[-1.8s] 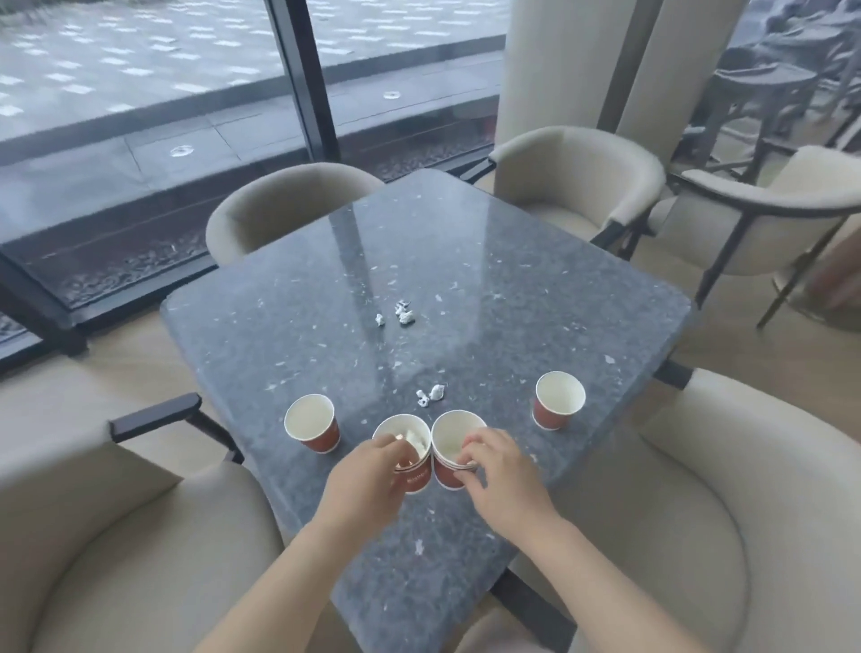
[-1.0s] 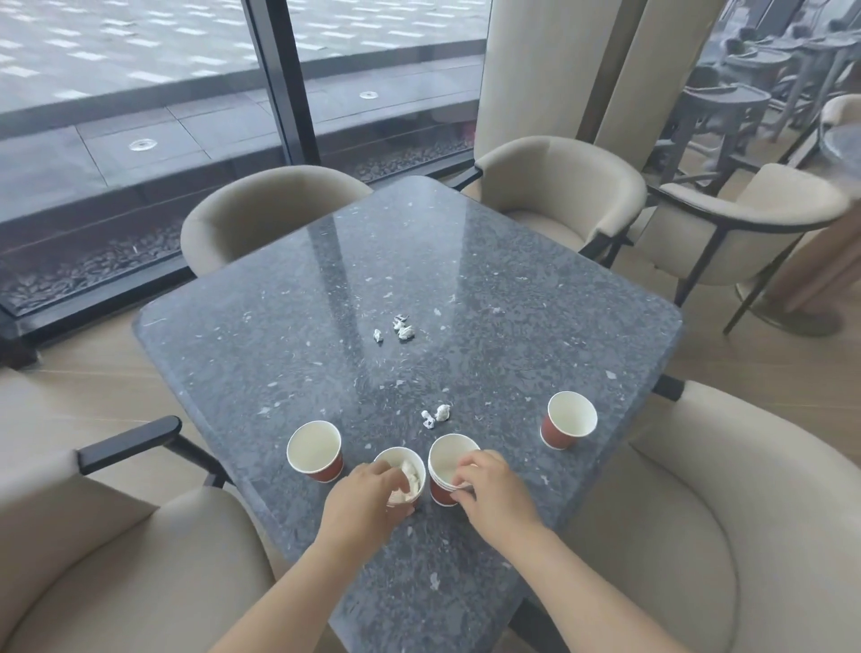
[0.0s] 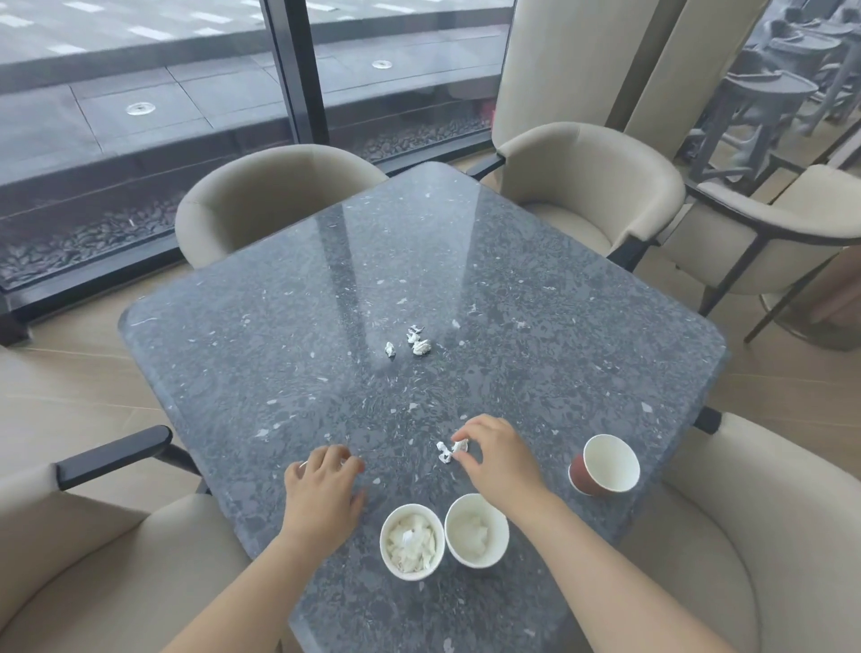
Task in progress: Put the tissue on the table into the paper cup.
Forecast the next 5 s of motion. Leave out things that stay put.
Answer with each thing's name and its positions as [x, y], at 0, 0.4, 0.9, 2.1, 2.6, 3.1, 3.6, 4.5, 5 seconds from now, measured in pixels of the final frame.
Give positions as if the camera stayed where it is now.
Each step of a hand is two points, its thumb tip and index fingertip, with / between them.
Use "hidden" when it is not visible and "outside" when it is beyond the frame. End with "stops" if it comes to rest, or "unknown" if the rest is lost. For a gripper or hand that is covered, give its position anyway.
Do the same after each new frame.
stack of red paper cups full of tissue: [412, 541] [412, 541] [412, 541] [412, 541] [412, 541] [414, 537] [416, 532] [442, 504] [447, 486]
stack of red paper cups: [476, 530] [476, 530] [476, 530] [476, 530] [476, 530] [476, 530] [469, 522] [509, 502] [520, 500]
red paper cup: [312, 478] [351, 429] [366, 422] stops
crumpled white tissue bits: [451, 450] [452, 446] [449, 400] [427, 392] [475, 473] [487, 523] [471, 534] hidden hidden
crumpled white tissue wad: [418, 342] [418, 342] [418, 342] [426, 387] [472, 469] [485, 519] [472, 532] hidden hidden
small white tissue scrap: [390, 350] [390, 350] [390, 350] [384, 361] [428, 479] [461, 527] hidden hidden hidden
left hand: [361, 500]/[360, 478] [379, 445]/[387, 433] [399, 363]/[398, 357] [392, 364]/[393, 353] [433, 481]/[443, 466] [469, 539]/[478, 500] [413, 539]/[432, 508] [460, 536]/[451, 503] [468, 527]/[461, 520]
right hand: [455, 446]/[453, 438] [444, 444]/[442, 428] [441, 397]/[435, 398] [420, 393]/[417, 381] [461, 483]/[454, 460] [489, 534]/[478, 501] [480, 562]/[472, 536] [518, 528]/[523, 530] [533, 518]/[531, 515]

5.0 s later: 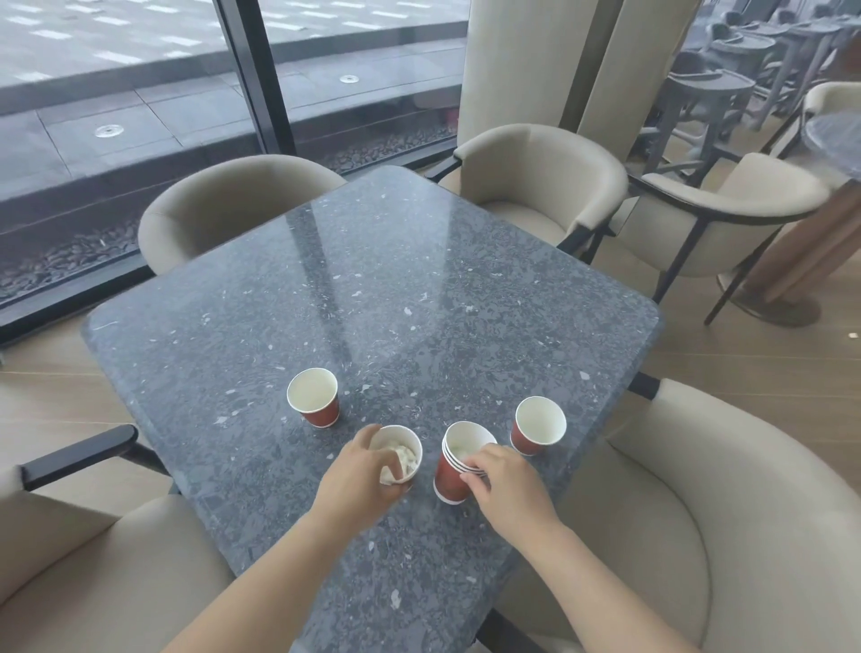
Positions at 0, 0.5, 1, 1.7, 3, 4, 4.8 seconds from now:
stack of red paper cups full of tissue: [397, 455] [316, 375] [331, 403] [352, 420] [461, 437] [470, 452] [551, 562]
stack of red paper cups: [461, 460] [407, 428] [401, 426] [421, 428] [539, 413] [535, 450] [639, 598]
red paper cup: [315, 397] [315, 397] [327, 423] hidden hidden hidden hidden
left hand: [405, 481]/[399, 476] [320, 393]/[308, 371] [326, 410]/[321, 384] [348, 429]/[363, 418] [484, 447]/[490, 441] [497, 465]/[503, 459] outside/[624, 647]
right hand: [463, 467]/[463, 466] [401, 433]/[399, 434] [390, 425]/[390, 430] [414, 431]/[416, 435] [561, 430]/[560, 432] [566, 463]/[553, 454] outside

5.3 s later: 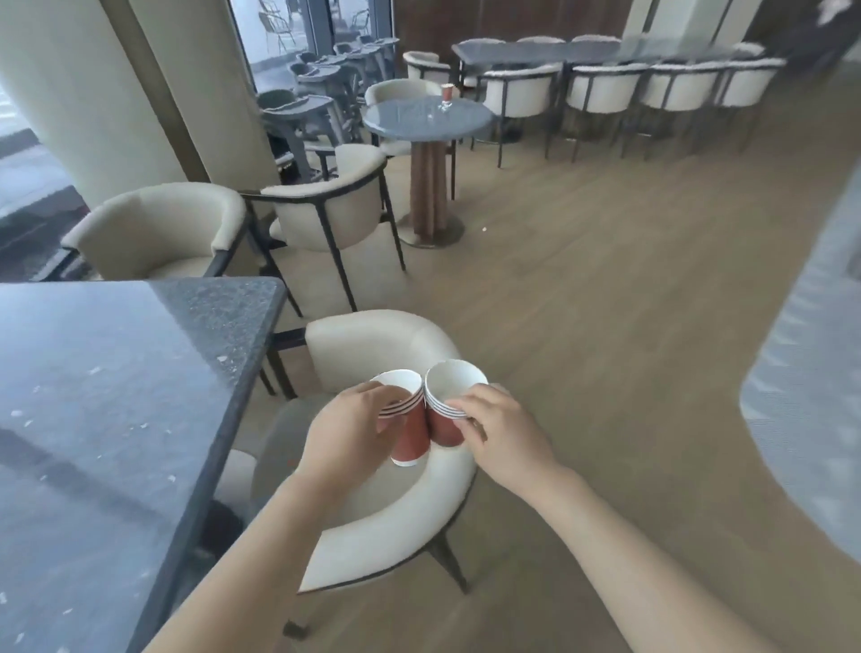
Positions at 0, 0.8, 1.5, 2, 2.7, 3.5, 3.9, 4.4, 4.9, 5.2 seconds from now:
stack of red paper cups full of tissue: [404, 415] [583, 310] [534, 204] [516, 150] [508, 100] [484, 90] [461, 96] [452, 106] [455, 95] [455, 95]
stack of red paper cups: [452, 400] [621, 305] [559, 198] [535, 143] [523, 97] [496, 85] [471, 87] [460, 96] stops
left hand: [398, 414]/[412, 397] [582, 298]/[589, 299] [533, 191]/[539, 190] [517, 139]/[521, 137] [511, 89]/[512, 92] [487, 84]/[490, 82] [465, 90]/[466, 89] [460, 98]/[457, 98] [461, 88]/[461, 84] [460, 88]/[461, 85]
right hand: [467, 424]/[451, 411] [632, 311]/[623, 302] [566, 199]/[560, 193] [541, 141]/[536, 137] [527, 96]/[523, 93] [500, 83]/[498, 81] [476, 85]/[474, 84] [466, 92]/[463, 92] stops

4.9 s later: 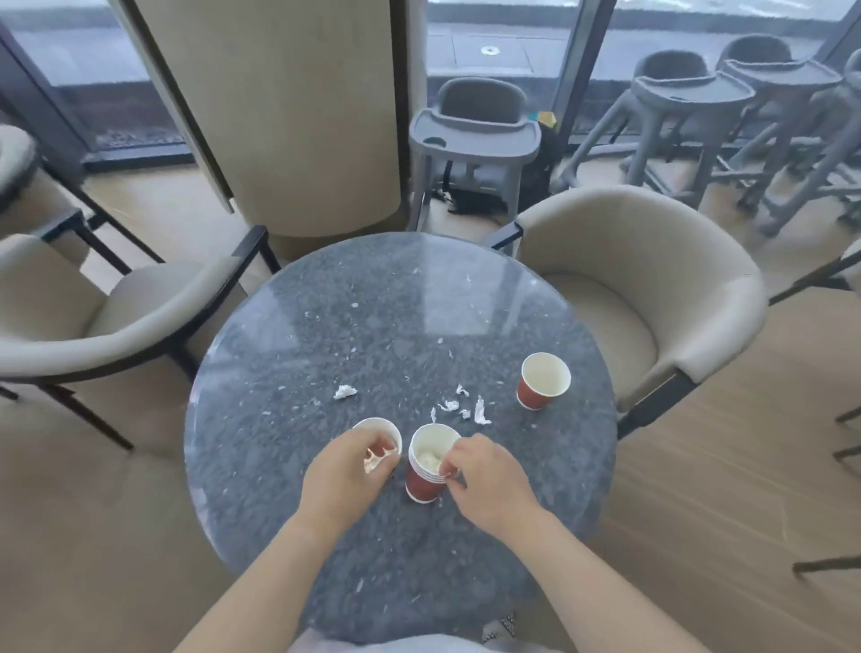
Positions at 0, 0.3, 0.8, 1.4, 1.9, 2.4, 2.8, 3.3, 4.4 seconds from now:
stack of red paper cups full of tissue: [379, 444] [377, 444] [376, 449] [376, 449] [376, 449] [376, 449] [376, 449] [376, 449] [374, 391]
crumpled white tissue piece: [346, 392] [346, 392] [346, 392] [344, 392] [378, 392] [379, 379] [367, 430] hidden hidden
torn white tissue scraps: [451, 405] [451, 405] [451, 405] [451, 405] [448, 405] [439, 404] [403, 419] hidden hidden
left hand: [393, 460]/[393, 455] [394, 456]/[396, 453] [372, 419]/[373, 417] [346, 386]/[346, 374] [379, 388]/[385, 384] [383, 378]/[388, 372] [376, 432]/[379, 415] [371, 424]/[376, 405] [352, 381]/[361, 370]
right hand: [453, 473]/[443, 470] [451, 474]/[441, 475] [430, 431]/[427, 426] [426, 397]/[421, 391] [446, 420]/[436, 399] [450, 401]/[438, 405] [414, 421]/[394, 410] [440, 408]/[424, 398] [431, 408]/[428, 409]

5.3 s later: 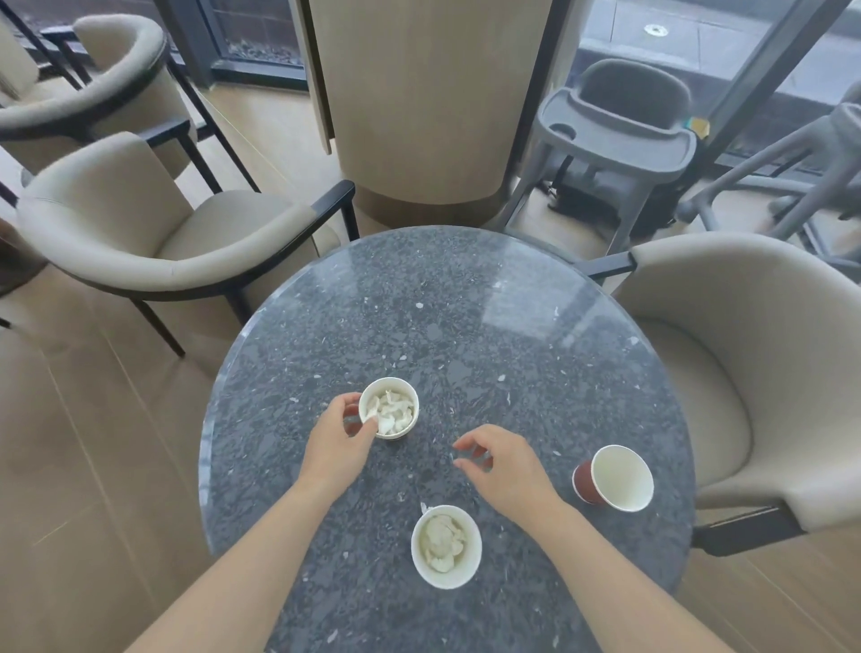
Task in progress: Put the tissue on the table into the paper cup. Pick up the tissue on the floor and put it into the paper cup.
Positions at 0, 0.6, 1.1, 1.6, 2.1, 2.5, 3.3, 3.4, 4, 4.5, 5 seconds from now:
stack of red paper cups: [445, 547] [445, 547] [462, 507] [474, 441] stops
white tissue strip: [528, 508] [528, 508] [528, 508] [525, 494] [524, 497] [535, 449] hidden hidden hidden hidden hidden
left hand: [376, 415]/[368, 398] [421, 505]/[413, 491] [442, 488]/[453, 479] [461, 439]/[456, 421] [429, 498]/[432, 478] [423, 503]/[434, 509] [474, 453]/[479, 433] [473, 475]/[474, 455] outside/[481, 639] outside outside
right hand: [456, 461]/[454, 450] [503, 495]/[499, 482] [523, 499]/[517, 488] [508, 501]/[500, 468] [516, 492]/[506, 496] [519, 442]/[514, 440] [540, 499]/[533, 485] [551, 522]/[543, 507] outside/[541, 645] outside outside

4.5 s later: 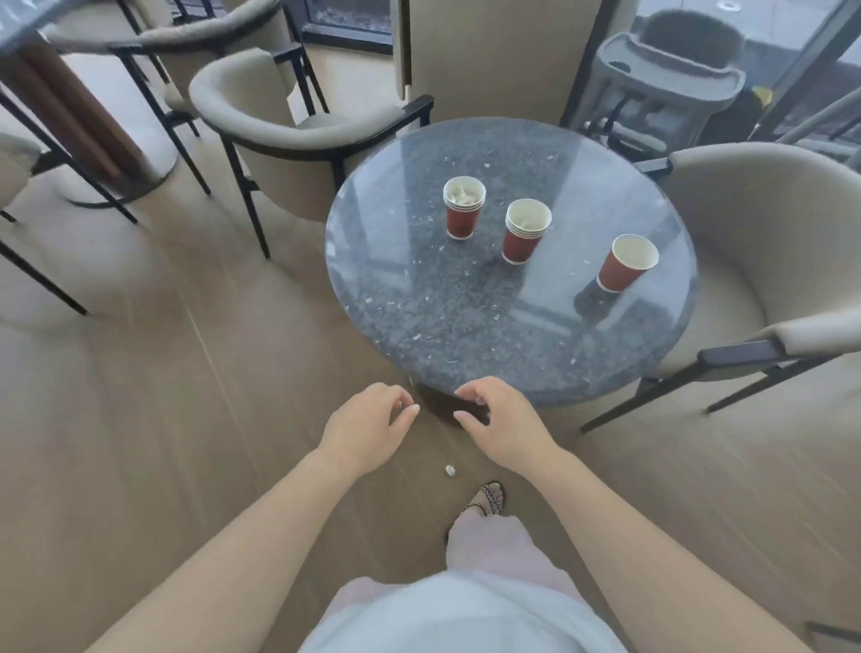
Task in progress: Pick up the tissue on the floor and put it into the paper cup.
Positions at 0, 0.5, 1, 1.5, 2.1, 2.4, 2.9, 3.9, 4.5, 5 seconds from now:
small white tissue ball: [449, 470] [449, 470] [449, 470] [449, 470] [449, 472] [450, 472] [452, 478] [429, 469] [391, 454] [507, 381]
left hand: [415, 403]/[412, 404] [372, 510]/[368, 503] [412, 505]/[406, 499] [433, 464]/[428, 459] [430, 474]/[428, 466] [426, 475]/[422, 466] [433, 474]/[431, 465] [418, 476]/[416, 460] [379, 469]/[385, 459] [509, 383]/[505, 385]
right hand: [456, 413]/[457, 395] [423, 524]/[420, 504] [437, 507]/[434, 497] [444, 477]/[445, 470] [448, 476]/[448, 468] [450, 480]/[446, 465] [455, 478]/[450, 477] [427, 472]/[428, 472] [382, 465]/[381, 456] [506, 385]/[510, 373]

